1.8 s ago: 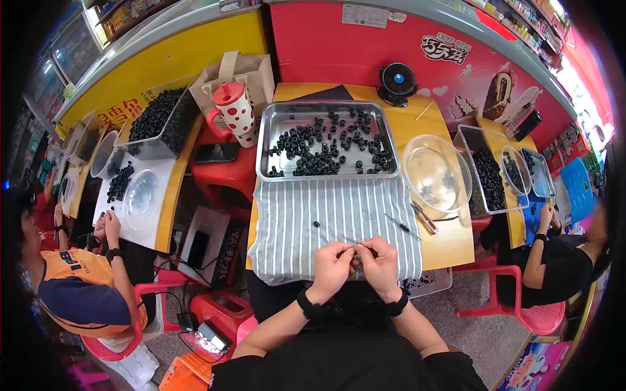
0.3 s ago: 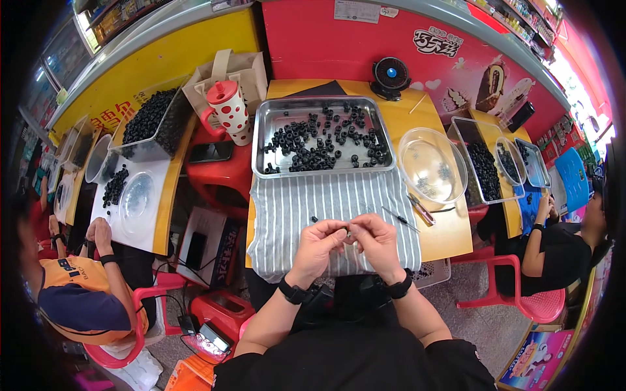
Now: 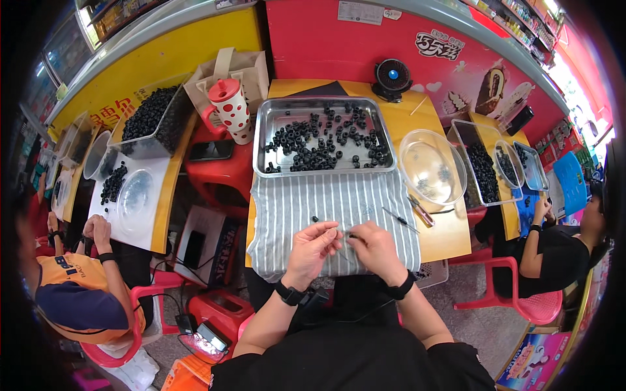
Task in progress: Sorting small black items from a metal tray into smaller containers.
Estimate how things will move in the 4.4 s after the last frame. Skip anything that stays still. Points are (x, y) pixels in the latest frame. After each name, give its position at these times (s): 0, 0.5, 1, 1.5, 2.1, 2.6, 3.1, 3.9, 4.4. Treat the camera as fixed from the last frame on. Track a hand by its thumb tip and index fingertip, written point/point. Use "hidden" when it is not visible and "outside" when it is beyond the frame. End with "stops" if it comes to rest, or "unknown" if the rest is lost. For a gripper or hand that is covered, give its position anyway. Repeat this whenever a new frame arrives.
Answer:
small black plastic cap: (352, 236) (341, 236) (343, 237) (344, 238) (343, 238) (343, 243) (328, 236) (335, 242) hidden
left hand: (329, 231)/(336, 223) (335, 238)/(343, 229) (337, 240)/(343, 231) (339, 243)/(345, 232) (340, 243)/(347, 232) (339, 247)/(349, 236) (320, 232)/(335, 233) (331, 242)/(341, 225) (324, 237)/(336, 229)
right hand: (354, 239)/(354, 234) (352, 239)/(357, 236) (354, 237)/(353, 234) (351, 242)/(352, 239) (345, 245)/(348, 243) (345, 248)/(351, 247) (346, 246)/(355, 244) (342, 248)/(339, 239) (485, 190)/(490, 176)

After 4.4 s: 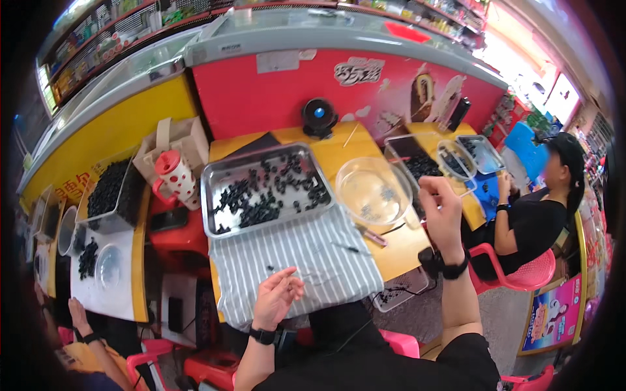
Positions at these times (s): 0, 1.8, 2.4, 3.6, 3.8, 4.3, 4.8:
small black plastic cap: (270, 268) (270, 268) (270, 268) (279, 256) (280, 257) stops
left hand: (285, 278)/(294, 269) outside/(174, 366) (190, 385)/(125, 305) (255, 270)/(263, 263) (256, 270)/(264, 262) stops

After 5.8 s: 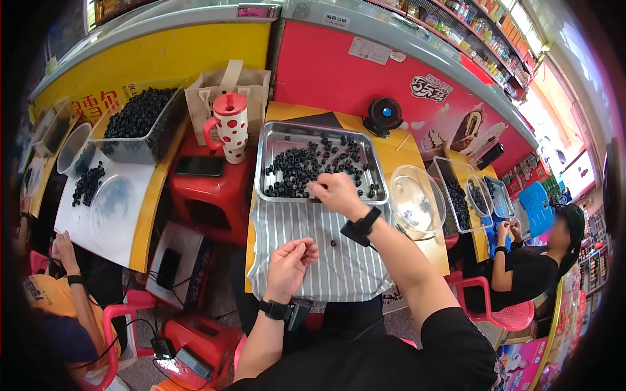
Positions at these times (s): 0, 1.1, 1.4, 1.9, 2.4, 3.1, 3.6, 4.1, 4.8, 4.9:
small black plastic cap: hidden hidden hidden hidden hidden (337, 245) (336, 247) (330, 281) (328, 274) (328, 274)
left hand: (301, 246)/(310, 241) (296, 241)/(305, 238) (292, 237)/(301, 234) (294, 239)/(302, 235) (297, 241)/(307, 236) (319, 267)/(328, 265) (325, 268)/(331, 264) (328, 281)/(333, 274) (325, 275)/(331, 268) (325, 275)/(331, 268)
right hand: (309, 187)/(322, 193) (357, 264)/(358, 263) (369, 271)/(369, 270) (369, 268)/(369, 267) (370, 266)/(370, 265) (357, 246)/(356, 242) (339, 252)/(345, 246) (345, 287)/(344, 277) (349, 269)/(352, 268) (347, 272)/(350, 271)

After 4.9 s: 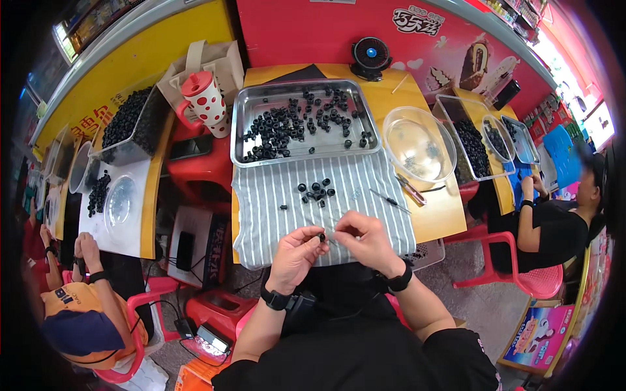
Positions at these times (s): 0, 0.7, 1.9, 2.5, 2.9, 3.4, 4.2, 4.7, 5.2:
right hand: (338, 234)/(341, 232) (326, 233)/(325, 224) (325, 249)/(329, 245) stops

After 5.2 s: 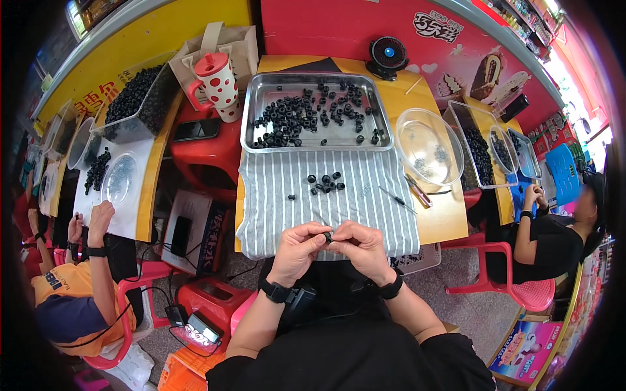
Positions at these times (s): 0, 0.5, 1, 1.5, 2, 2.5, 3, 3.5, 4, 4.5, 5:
small black plastic cap: (328, 237) (329, 235) (329, 234) (329, 234) (329, 238) (328, 236) (328, 236) (329, 238) (327, 233) (327, 238) (308, 226)
left hand: (323, 237)/(329, 230) (325, 237)/(330, 227) (322, 236)/(328, 226) (322, 236)/(329, 227) (324, 239)/(330, 231) (322, 238)/(328, 230) (323, 238)/(327, 230) (324, 240)/(328, 233) (323, 236)/(327, 226) (321, 240)/(333, 231) (300, 222)/(313, 222)

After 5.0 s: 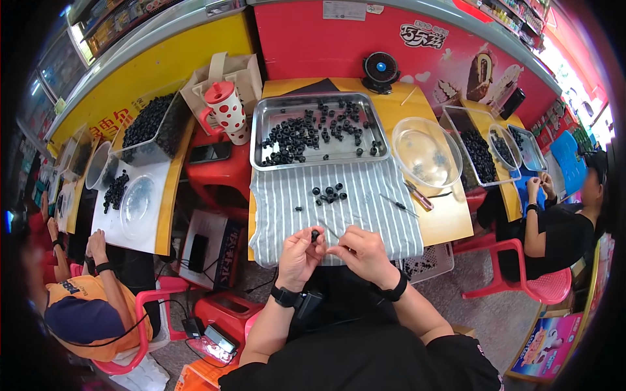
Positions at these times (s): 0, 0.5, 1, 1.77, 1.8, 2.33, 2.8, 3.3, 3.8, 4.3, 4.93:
small black plastic cap: (315, 235) (332, 240) hidden hidden hidden hidden hidden hidden hidden hidden hidden
small black plastic cap: hidden hidden hidden (339, 186) (340, 187) (326, 236) stops
left hand: (307, 231)/(319, 230) (320, 233)/(335, 235) (315, 229)/(330, 228) (318, 231)/(331, 225) (318, 230)/(332, 224) (318, 236)/(328, 229) stops
right hand: (332, 249)/(346, 249) (337, 246)/(336, 234) (454, 170)/(456, 162) (343, 205)/(342, 200) (343, 209)/(343, 203) (358, 214)/(356, 208) (376, 196)/(375, 192) (380, 195)/(376, 190) (375, 203)/(374, 200) (367, 212)/(367, 209) (340, 237)/(339, 235)

